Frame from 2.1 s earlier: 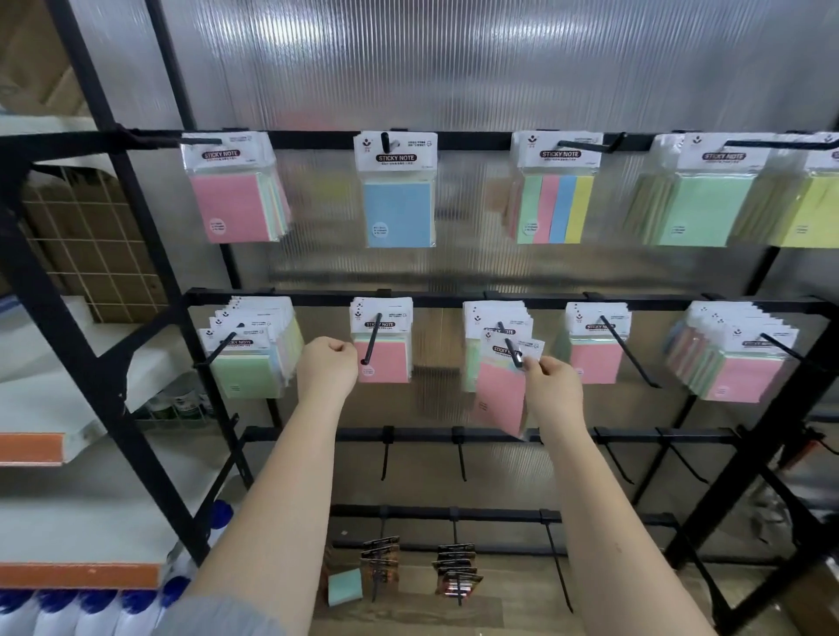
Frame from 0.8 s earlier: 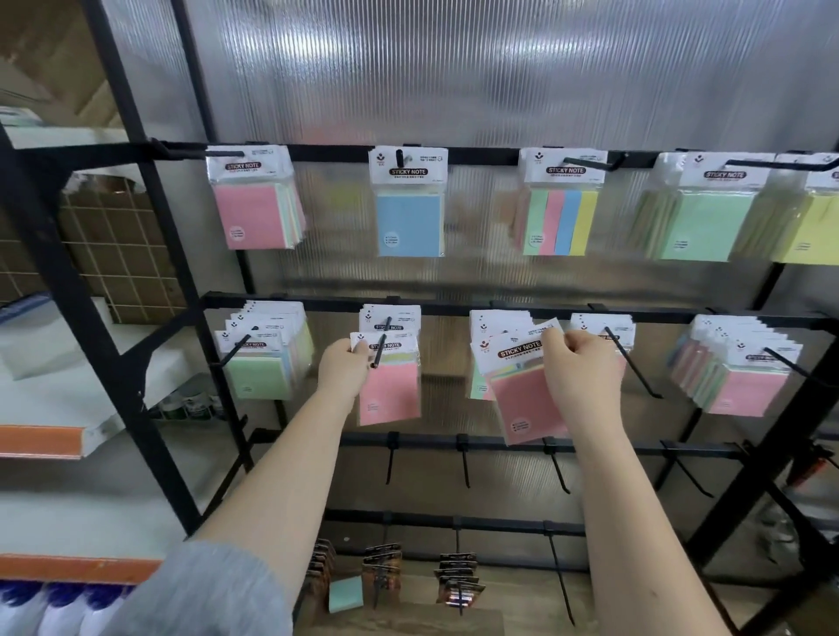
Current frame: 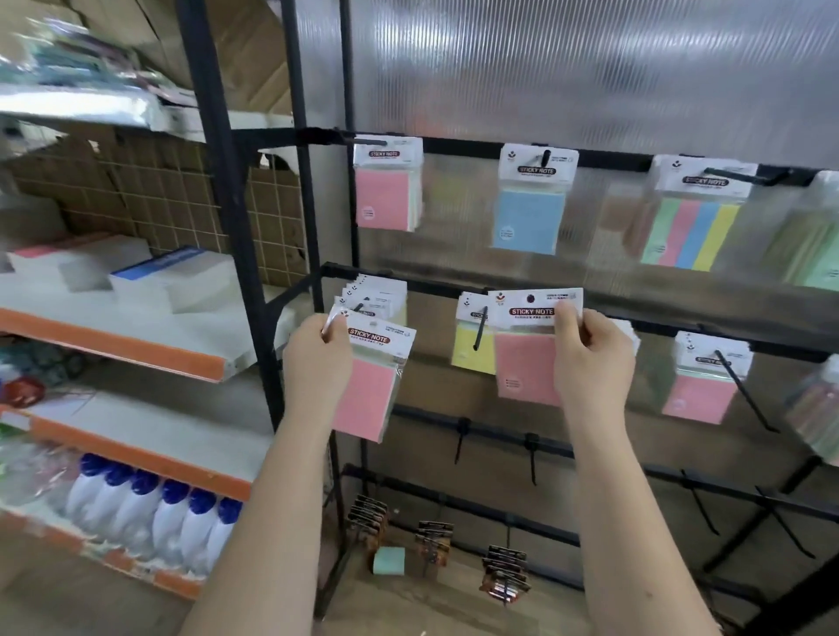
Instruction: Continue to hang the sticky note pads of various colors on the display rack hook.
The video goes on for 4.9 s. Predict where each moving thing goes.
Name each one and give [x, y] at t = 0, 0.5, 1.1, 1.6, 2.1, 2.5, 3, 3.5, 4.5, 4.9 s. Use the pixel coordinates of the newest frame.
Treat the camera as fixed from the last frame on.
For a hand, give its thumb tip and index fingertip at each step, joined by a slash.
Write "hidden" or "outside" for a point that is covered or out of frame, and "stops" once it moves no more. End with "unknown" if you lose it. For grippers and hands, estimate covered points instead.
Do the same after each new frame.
pink sticky note pad: [531, 349] [397, 232] [349, 184] [366, 190] [376, 186] [385, 185] [402, 190] hidden hidden hidden
pink sticky note pad: [370, 380] [292, 322] [281, 308] [285, 288] [299, 242] [311, 218] [326, 196] [325, 190] [358, 189] [374, 187]
left hand: [332, 309]/[340, 327] [242, 261]/[259, 286] [229, 248]/[249, 273] [236, 228]/[254, 253] [251, 185]/[268, 210] [267, 161]/[283, 187] [302, 134]/[307, 159] [302, 122]/[310, 156] [349, 132]/[341, 159] [366, 138]/[353, 154]
right hand: [567, 301]/[580, 349] [403, 187]/[402, 213] [355, 126]/[352, 143] [376, 143]/[384, 170] [395, 148]/[398, 164] [399, 146]/[408, 143] [431, 205]/[429, 214] [436, 270]/[436, 276] [458, 298]/[456, 300] [462, 293]/[461, 295]

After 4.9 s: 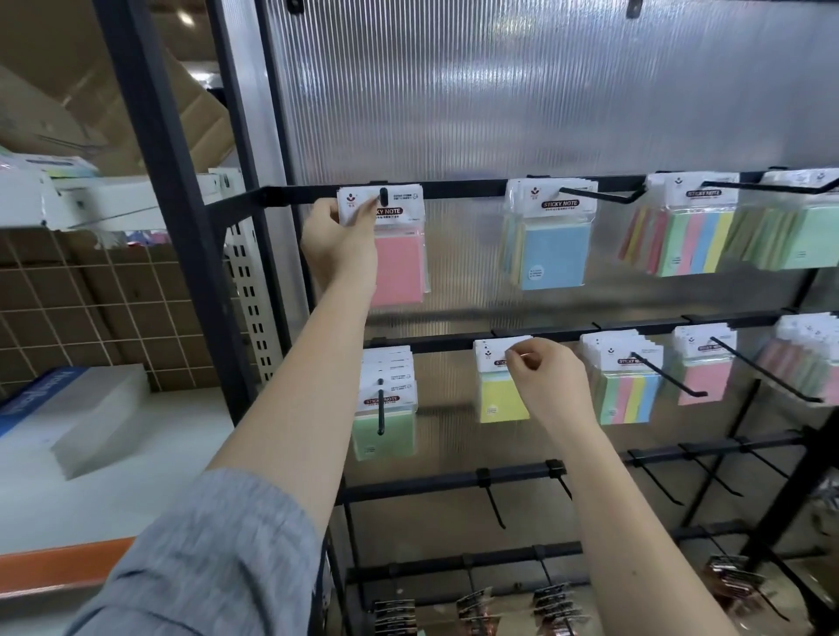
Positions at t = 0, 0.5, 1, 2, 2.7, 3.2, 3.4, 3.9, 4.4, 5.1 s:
yellow sticky note pad: [502, 383] [502, 383] [504, 382] [540, 434] [573, 529] outside outside outside outside outside
green sticky note pad: [384, 421] [384, 421] [386, 422] [397, 420] [389, 493] [445, 493] [528, 488] [798, 488] outside [802, 337]
left hand: [369, 192]/[360, 214] [349, 292]/[343, 291] [348, 386]/[346, 374] [367, 405]/[369, 421] [347, 430]/[362, 454] [421, 418]/[422, 457] [511, 406]/[513, 445] [797, 400]/[818, 450] outside [809, 283]/[803, 304]
right hand: [516, 349]/[508, 350] [546, 351]/[538, 344] [533, 359]/[532, 380] [571, 382]/[562, 406] [656, 432]/[643, 483] [777, 475]/[743, 507] outside outside outside outside

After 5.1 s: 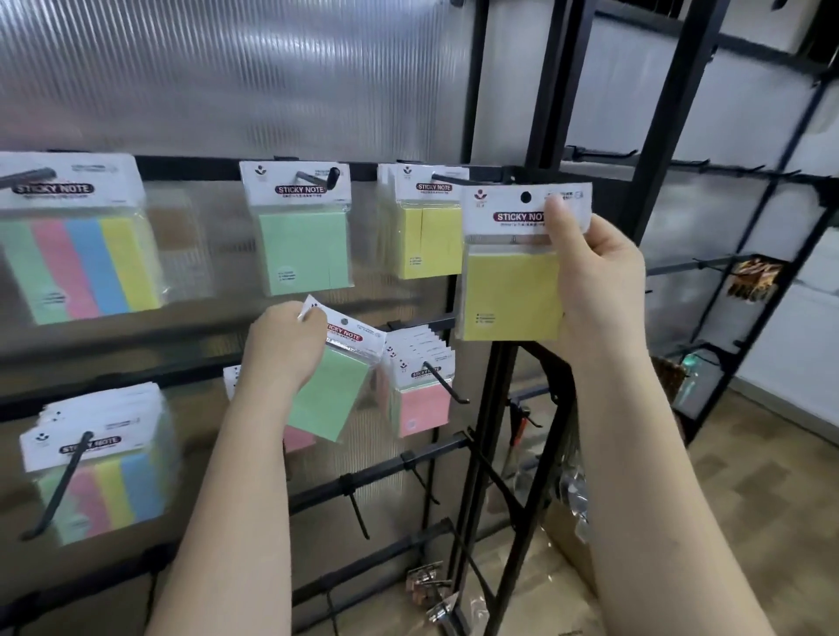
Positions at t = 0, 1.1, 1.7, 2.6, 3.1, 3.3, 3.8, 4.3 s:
yellow sticky note pad: [516, 265] [489, 251] [431, 232] stops
green sticky note pad: [333, 374] [319, 381] [314, 376] [349, 259] [348, 255] [338, 252] [317, 234] [309, 233]
left hand: [304, 311]/[306, 339] [278, 311]/[288, 347] [266, 296]/[283, 328] [278, 174]/[294, 250] [285, 177]/[294, 238] [279, 178]/[290, 235] [278, 179]/[276, 210] [262, 253]/[268, 274]
right hand: [545, 196]/[527, 219] [515, 187]/[508, 210] [452, 190]/[473, 193] [418, 362]/[405, 369] [418, 363]/[408, 372] [428, 359]/[417, 363] [445, 350]/[431, 352] [452, 351]/[442, 340]

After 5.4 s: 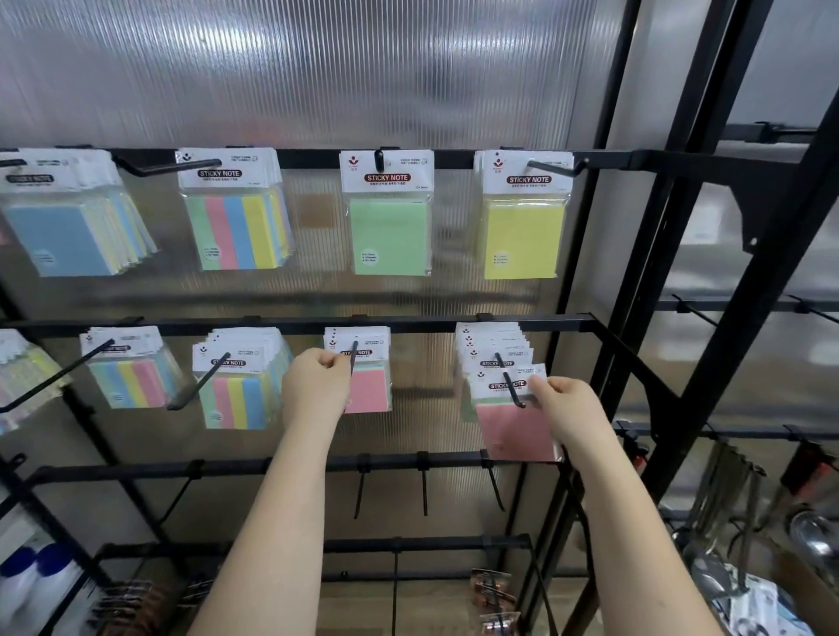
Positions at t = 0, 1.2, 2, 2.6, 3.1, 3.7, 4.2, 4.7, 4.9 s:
pink sticky note pad: [514, 414] [536, 405] [572, 430] [456, 537] outside outside outside outside outside
pink sticky note pad: [363, 375] [368, 381] [353, 470] [144, 592] outside outside outside outside outside
left hand: [335, 354]/[341, 363] [351, 356]/[351, 377] [310, 405]/[301, 403] [138, 448]/[156, 491] outside outside outside outside outside
right hand: [533, 381]/[535, 405] [552, 339]/[552, 368] [564, 352]/[567, 392] [476, 384]/[459, 434] [115, 517]/[59, 613] outside outside outside outside

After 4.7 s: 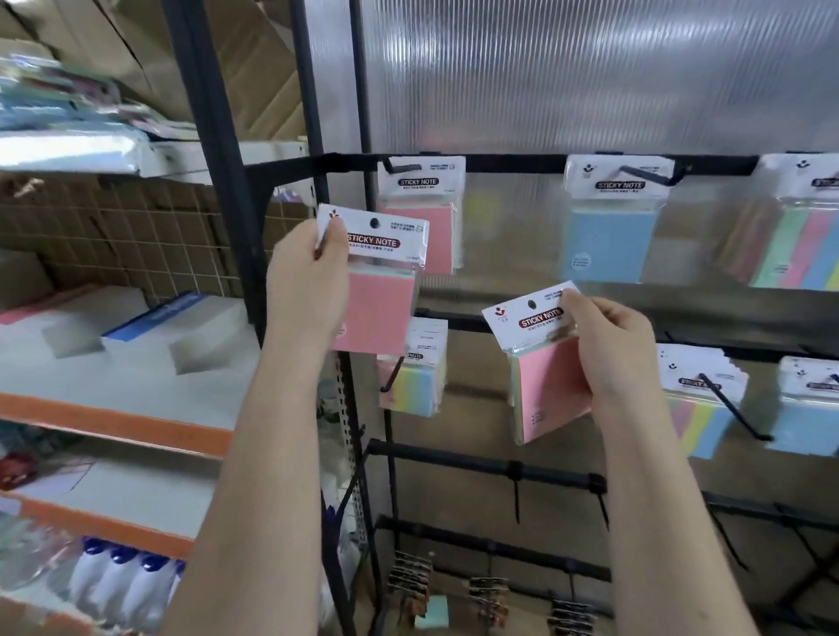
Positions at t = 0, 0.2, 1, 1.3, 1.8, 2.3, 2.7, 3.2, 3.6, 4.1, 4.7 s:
pink sticky note pad: [547, 365] [531, 368] [530, 366] [533, 359] [512, 329] [412, 241] [395, 217] [408, 224] [413, 218] stops
pink sticky note pad: [374, 283] [295, 240] [278, 205] [344, 203] [319, 216] [319, 216] hidden hidden hidden hidden hidden
left hand: [331, 210]/[349, 248] [340, 175]/[354, 213] [368, 158]/[367, 202] [397, 166]/[383, 194] [364, 210]/[371, 218] [350, 358]/[351, 367] [354, 364]/[357, 368] [350, 358]/[354, 367] [351, 356]/[354, 363] [356, 339]/[361, 341] [380, 331]/[384, 324]
right hand: [566, 293]/[555, 326] [553, 296]/[535, 321] [555, 289]/[527, 313] [557, 281]/[530, 307] [541, 255]/[528, 297] [425, 163]/[419, 197] [412, 140]/[402, 173] [428, 154]/[419, 182] [428, 159]/[449, 185] [452, 169]/[471, 163] [581, 320]/[569, 320]

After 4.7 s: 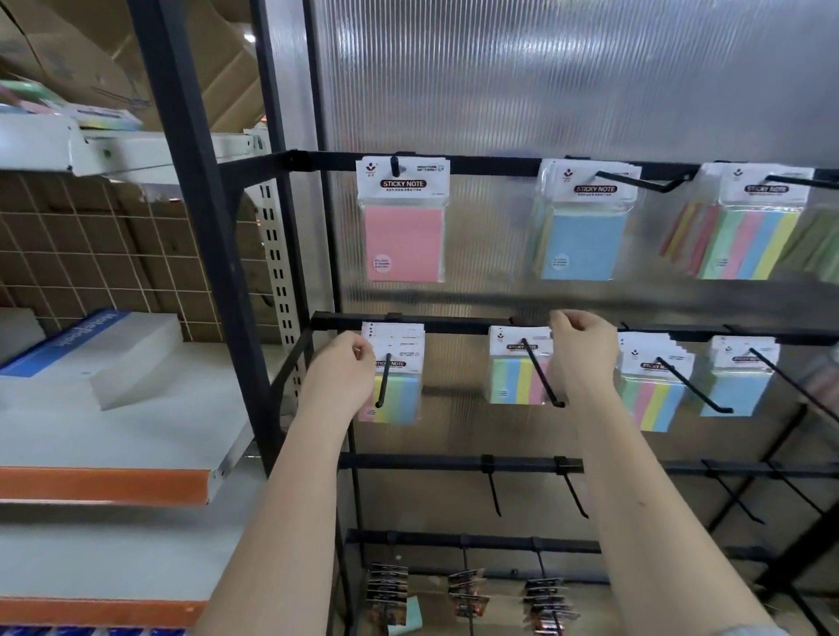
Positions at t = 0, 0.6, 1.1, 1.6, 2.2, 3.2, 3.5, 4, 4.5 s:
multicolor striped sticky note pad: [519, 367] [519, 367] [519, 378] [555, 425] [586, 454] [564, 527] [569, 541] [765, 541] outside
multicolor striped sticky note pad: [392, 384] [392, 384] [392, 384] [390, 385] [401, 395] [393, 435] [384, 449] [438, 437] [626, 455]
left hand: [366, 343]/[367, 335] [377, 351]/[378, 351] [371, 354]/[372, 351] [366, 358]/[366, 356] [375, 369]/[376, 379] [357, 383]/[366, 409] [344, 383]/[352, 402] [411, 370]/[414, 401] [627, 388]/[623, 419]
right hand: [562, 316]/[548, 317] [548, 366]/[535, 363] [541, 361]/[534, 383] [578, 387]/[585, 405] [607, 388]/[625, 407] [609, 446]/[636, 488] [631, 454]/[660, 519] outside/[818, 522] outside

